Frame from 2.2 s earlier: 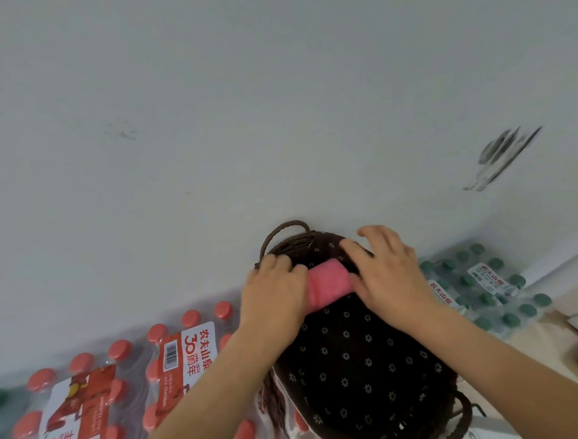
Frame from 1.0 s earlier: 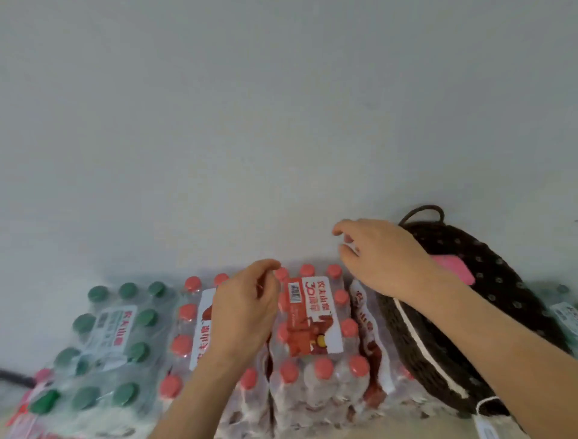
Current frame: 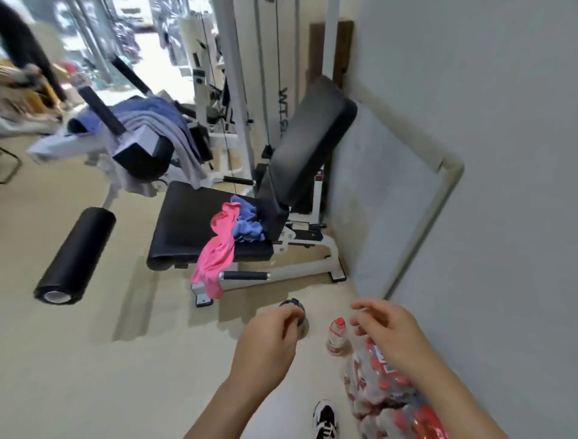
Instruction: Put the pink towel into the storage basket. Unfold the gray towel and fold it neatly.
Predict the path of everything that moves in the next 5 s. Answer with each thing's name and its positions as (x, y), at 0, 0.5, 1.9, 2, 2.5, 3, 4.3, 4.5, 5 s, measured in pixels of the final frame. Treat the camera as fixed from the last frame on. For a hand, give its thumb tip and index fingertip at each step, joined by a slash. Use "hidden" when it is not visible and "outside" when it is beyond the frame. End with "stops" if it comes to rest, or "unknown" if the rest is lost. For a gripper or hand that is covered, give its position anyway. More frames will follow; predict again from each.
gray towel: (167, 134) (167, 134) (222, 148) (248, 155) (409, 252) outside outside outside outside
left hand: (297, 319)/(310, 315) (223, 185)/(230, 182) (214, 127)/(216, 134) (238, 133)/(236, 151) (446, 232)/(452, 243) outside outside unknown
right hand: (362, 318)/(352, 313) (268, 205)/(261, 196) (217, 117)/(215, 125) (245, 122)/(242, 127) (464, 238)/(458, 197) unknown

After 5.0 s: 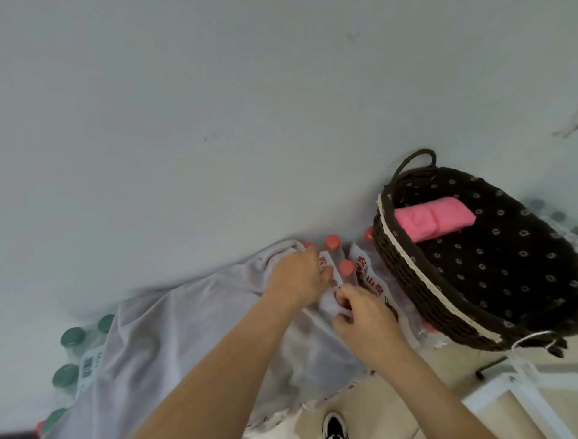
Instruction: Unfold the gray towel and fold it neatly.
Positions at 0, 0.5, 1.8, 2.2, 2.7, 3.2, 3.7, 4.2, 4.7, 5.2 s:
gray towel: (217, 330) (234, 327) (232, 348) (233, 348) (242, 340) (226, 347) (183, 366) (161, 370) (168, 370) (156, 385)
left hand: (326, 262)/(316, 253) (321, 234)/(325, 233) (127, 330)/(115, 325) (109, 322)/(104, 333) (131, 320)/(131, 323) (79, 377)/(85, 366) (30, 431)/(36, 415) outside outside outside
right hand: (341, 316)/(346, 315) (371, 306)/(357, 272) (291, 276)/(299, 284) (316, 237)/(314, 229) (306, 251)/(308, 247) (109, 339)/(79, 354) (100, 325)/(102, 327) (56, 336)/(24, 328) (51, 378)/(62, 343) outside

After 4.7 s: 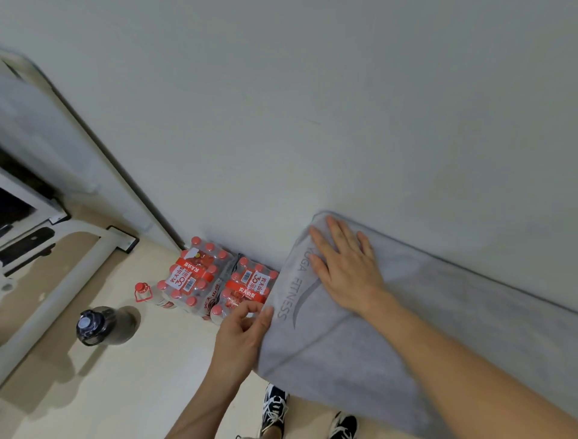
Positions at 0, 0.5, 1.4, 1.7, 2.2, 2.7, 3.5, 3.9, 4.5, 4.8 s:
gray towel: (429, 344) (421, 350) (475, 369) (516, 389) outside outside outside (563, 431) (535, 419) (542, 421)
left hand: (271, 304)/(274, 315) (278, 340)/(268, 331) (312, 246)/(322, 240) (358, 236)/(368, 209) outside outside (486, 418)/(509, 428) (482, 393)/(488, 380) (476, 322)/(468, 322) (482, 318)/(471, 318)
right hand: (313, 255)/(314, 228) (298, 346)/(300, 303) (326, 349)/(339, 384) (410, 398)/(392, 397) outside outside outside outside outside outside

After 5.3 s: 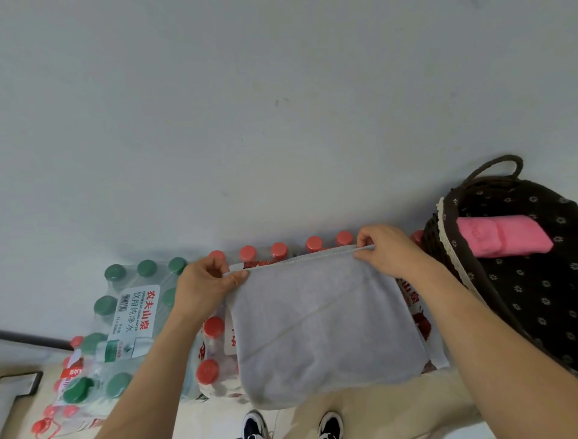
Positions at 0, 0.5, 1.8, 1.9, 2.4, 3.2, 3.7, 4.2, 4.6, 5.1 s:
gray towel: (323, 326) (319, 326) (282, 147) (281, 220) (272, 326) (157, 343) (151, 348) (146, 354) (130, 332) (160, 218)
left hand: (248, 272)/(227, 282) (231, 280)/(232, 262) (54, 154)/(28, 113) (112, 243)/(125, 233) (145, 371)/(165, 375) (68, 402)/(58, 408) outside outside (27, 381)/(35, 361) outside
right hand: (355, 253)/(361, 251) (362, 251)/(369, 247) outside (463, 212)/(461, 190) (349, 410)/(345, 403) outside outside (212, 383)/(216, 373) (237, 311)/(235, 313) (347, 118)/(331, 139)

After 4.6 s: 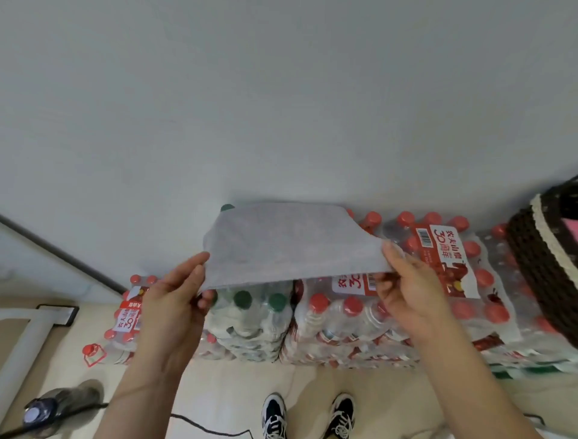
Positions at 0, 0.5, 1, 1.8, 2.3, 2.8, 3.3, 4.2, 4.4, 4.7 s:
gray towel: (289, 246) (410, 140) (355, 301) (353, 265) (344, 260) (349, 262) (349, 263) (313, 273) (313, 272) (305, 273)
left hand: (204, 269)/(211, 255) (282, 106)/(289, 74) (269, 342)/(278, 318) (272, 240)/(275, 253) (280, 224)/(275, 243) (295, 223)/(298, 207) (306, 226)/(299, 225) (230, 304)/(265, 299) (250, 283)/(269, 286) (267, 248)/(254, 231)
right hand: (380, 246)/(374, 249) outside (457, 359)/(459, 349) (447, 247)/(446, 267) (422, 235)/(421, 246) (418, 240)/(426, 229) (395, 248)/(400, 239) (411, 283)/(409, 274) (388, 272)/(392, 248) (339, 263)/(342, 234)

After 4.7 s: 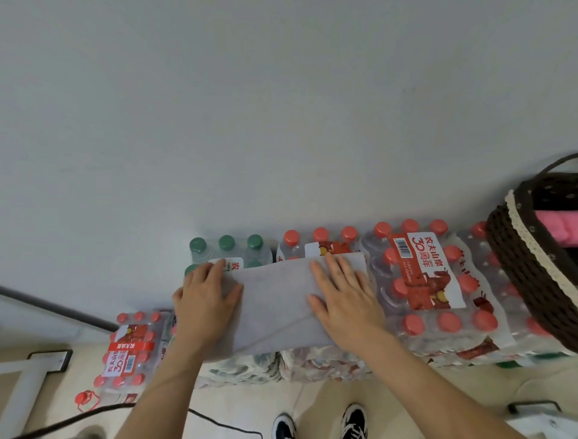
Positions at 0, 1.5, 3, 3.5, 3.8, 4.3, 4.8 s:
gray towel: (280, 305) (308, 280) (339, 314) (341, 313) (346, 331) (346, 330) (338, 236)
left hand: (238, 283)/(225, 265) (272, 297)/(264, 224) (321, 280)/(313, 268) (331, 278)/(309, 283) (329, 298)/(305, 306) (330, 283)/(319, 285) (315, 247)/(326, 230)
right hand: (312, 292)/(314, 258) (279, 262)/(266, 257) (364, 278)/(357, 263) (363, 274)/(356, 252) (346, 275)/(352, 276) (345, 306)/(346, 272) (362, 232)/(350, 216)

